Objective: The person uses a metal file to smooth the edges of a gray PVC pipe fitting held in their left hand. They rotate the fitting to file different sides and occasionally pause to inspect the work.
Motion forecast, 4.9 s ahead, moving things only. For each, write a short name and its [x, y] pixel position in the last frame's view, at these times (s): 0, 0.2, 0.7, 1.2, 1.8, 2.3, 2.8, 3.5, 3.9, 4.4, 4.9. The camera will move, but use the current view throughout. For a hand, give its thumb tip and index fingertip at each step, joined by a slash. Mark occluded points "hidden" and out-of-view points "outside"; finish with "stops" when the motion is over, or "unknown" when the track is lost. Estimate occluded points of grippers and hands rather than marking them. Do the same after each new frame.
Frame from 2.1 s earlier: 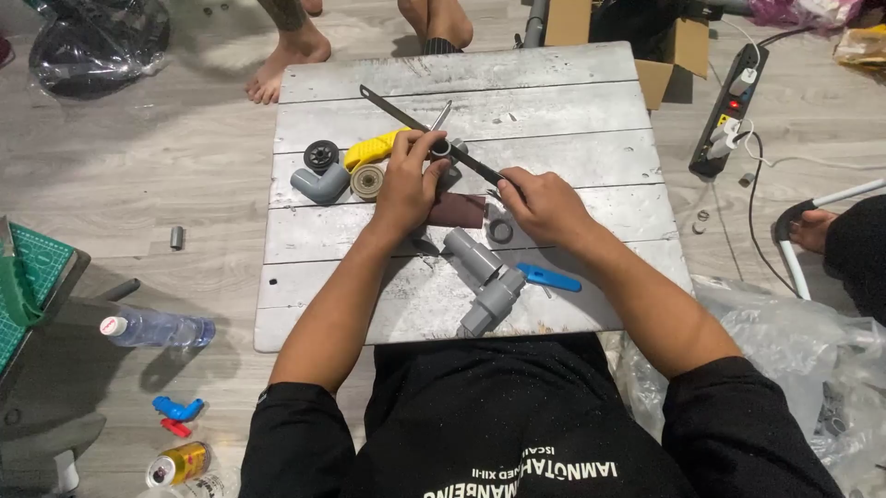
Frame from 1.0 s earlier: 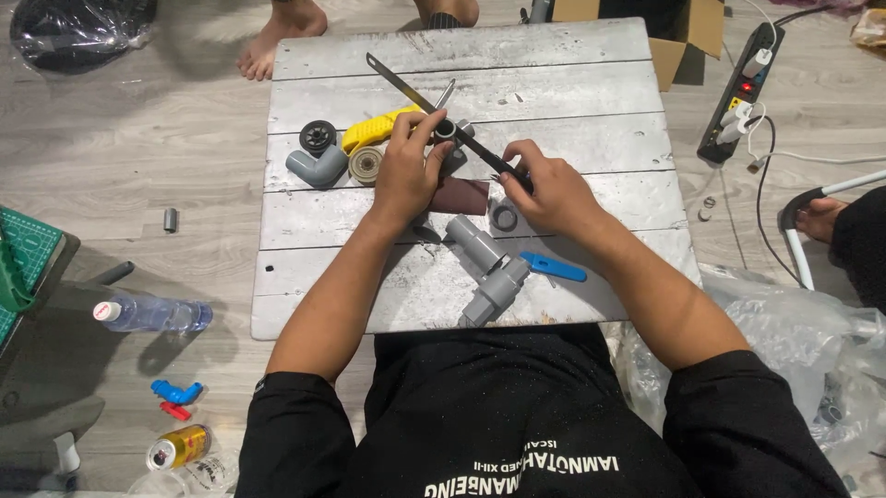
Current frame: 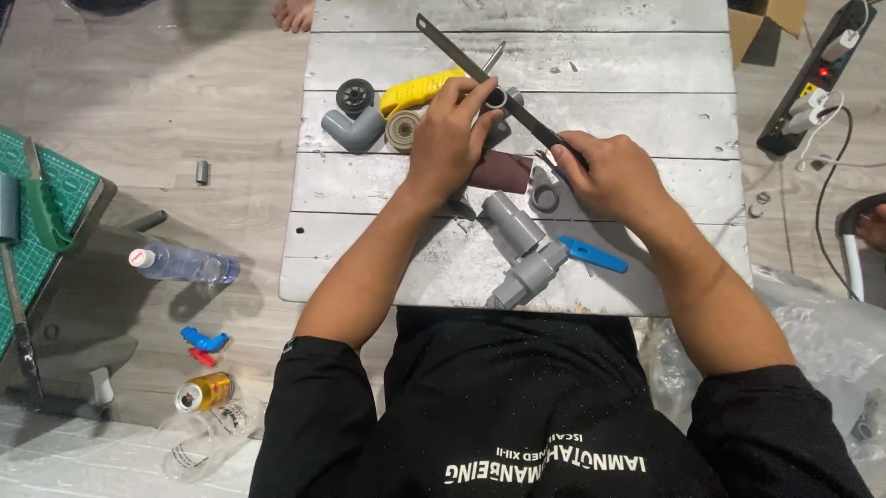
right hand: [561, 151]/[559, 153] [552, 150]/[552, 138] [556, 149]/[541, 139] [557, 156]/[541, 135] [557, 161]/[554, 147] [552, 159]/[550, 148] [560, 151]/[546, 145] [564, 152]/[552, 140] stops

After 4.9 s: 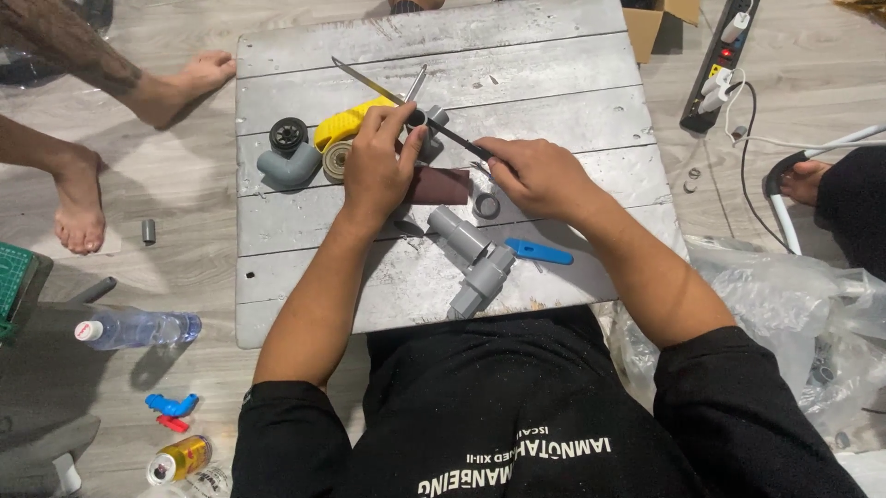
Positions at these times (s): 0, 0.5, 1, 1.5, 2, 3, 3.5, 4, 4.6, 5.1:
right hand: [493, 163]/[477, 147] [499, 168]/[483, 148] [482, 168]/[461, 149] [480, 171]/[460, 147] [490, 179]/[472, 158] [478, 174]/[462, 148] [479, 180]/[466, 152] [493, 159]/[469, 146] [496, 165]/[481, 157] [492, 167]/[487, 186]

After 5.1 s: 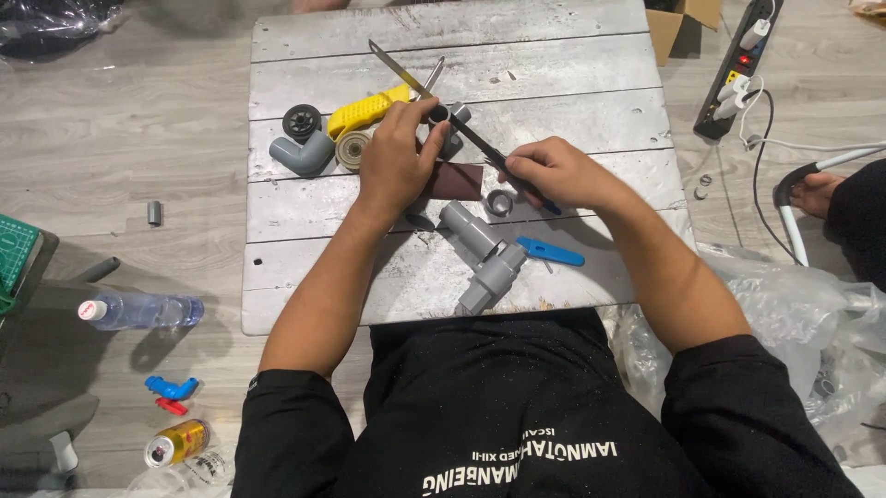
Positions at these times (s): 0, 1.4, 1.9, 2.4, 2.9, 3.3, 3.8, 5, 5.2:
black hacksaw blade: [448, 116] [450, 118] [433, 99] [457, 122] [454, 120] [445, 112] [448, 115] [452, 115] [454, 110]
left hand: [444, 125]/[433, 99] [446, 126]/[438, 101] [447, 125]/[439, 100] [447, 126]/[441, 102] [445, 126]/[434, 101] [450, 129]/[444, 102] [451, 132]/[443, 106] [449, 148]/[450, 103] [453, 149]/[455, 104]
right hand: [510, 164]/[504, 183] [506, 173]/[510, 199] [498, 164]/[493, 166] [519, 173]/[518, 183] [505, 171]/[515, 200] [500, 164]/[504, 190] [500, 168]/[497, 185] [504, 183]/[504, 203] [504, 185]/[506, 207]

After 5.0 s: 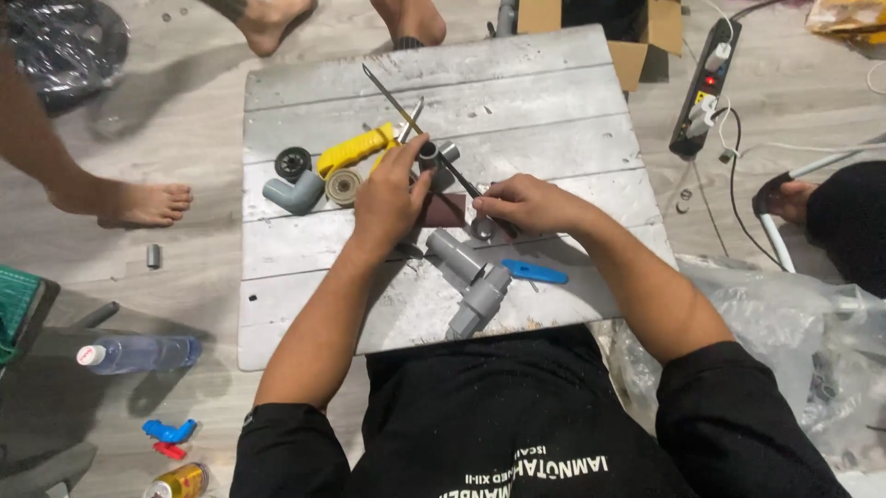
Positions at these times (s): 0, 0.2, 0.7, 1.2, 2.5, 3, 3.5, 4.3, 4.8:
left hand: [428, 176]/[427, 135] [432, 176]/[431, 136] [432, 167]/[421, 139] [431, 165]/[427, 140] [420, 156]/[410, 135] [436, 169]/[430, 143] [433, 162]/[420, 140] [443, 177]/[435, 147] [435, 162]/[422, 139]

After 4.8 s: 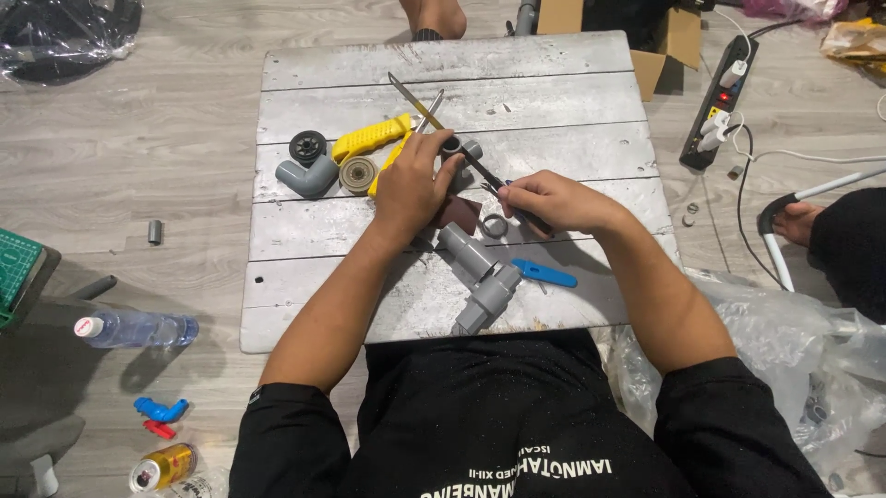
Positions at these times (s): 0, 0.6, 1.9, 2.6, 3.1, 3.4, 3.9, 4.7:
black hacksaw blade: [461, 149] [457, 144] [454, 133] [462, 134] [475, 165] [457, 140] [468, 102] [449, 134]
small gray PVC pipe fitting: [454, 147] [454, 148] [467, 157] [471, 159] [458, 154] stops
left hand: [459, 156]/[447, 133] [458, 159]/[453, 133] [465, 169]/[466, 138] [471, 170]/[472, 140] [460, 164]/[456, 135] [463, 168]/[462, 138] [461, 167]/[457, 136] [460, 166]/[454, 137]
right hand: [505, 194]/[511, 222] [501, 198]/[508, 227] [488, 190]/[491, 217] [490, 188]/[499, 216] [517, 218]/[534, 242] [495, 199]/[504, 225] [502, 181]/[512, 190] [499, 190]/[501, 190]

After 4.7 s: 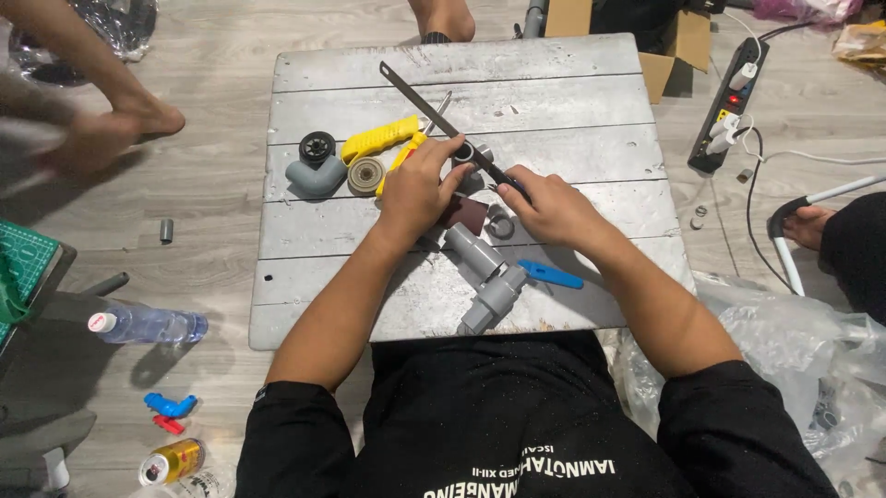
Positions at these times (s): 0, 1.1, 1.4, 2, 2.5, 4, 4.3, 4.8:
black hacksaw blade: [454, 134] [463, 141] [463, 144] [477, 159] [462, 137] [471, 154] [471, 153] [462, 143]
right hand: [504, 190]/[506, 190] [514, 200]/[516, 199] [513, 194]/[521, 215] [519, 208]/[538, 236] [501, 189]/[503, 216] [516, 199]/[525, 229] [517, 200]/[521, 229] [509, 194]/[511, 223]

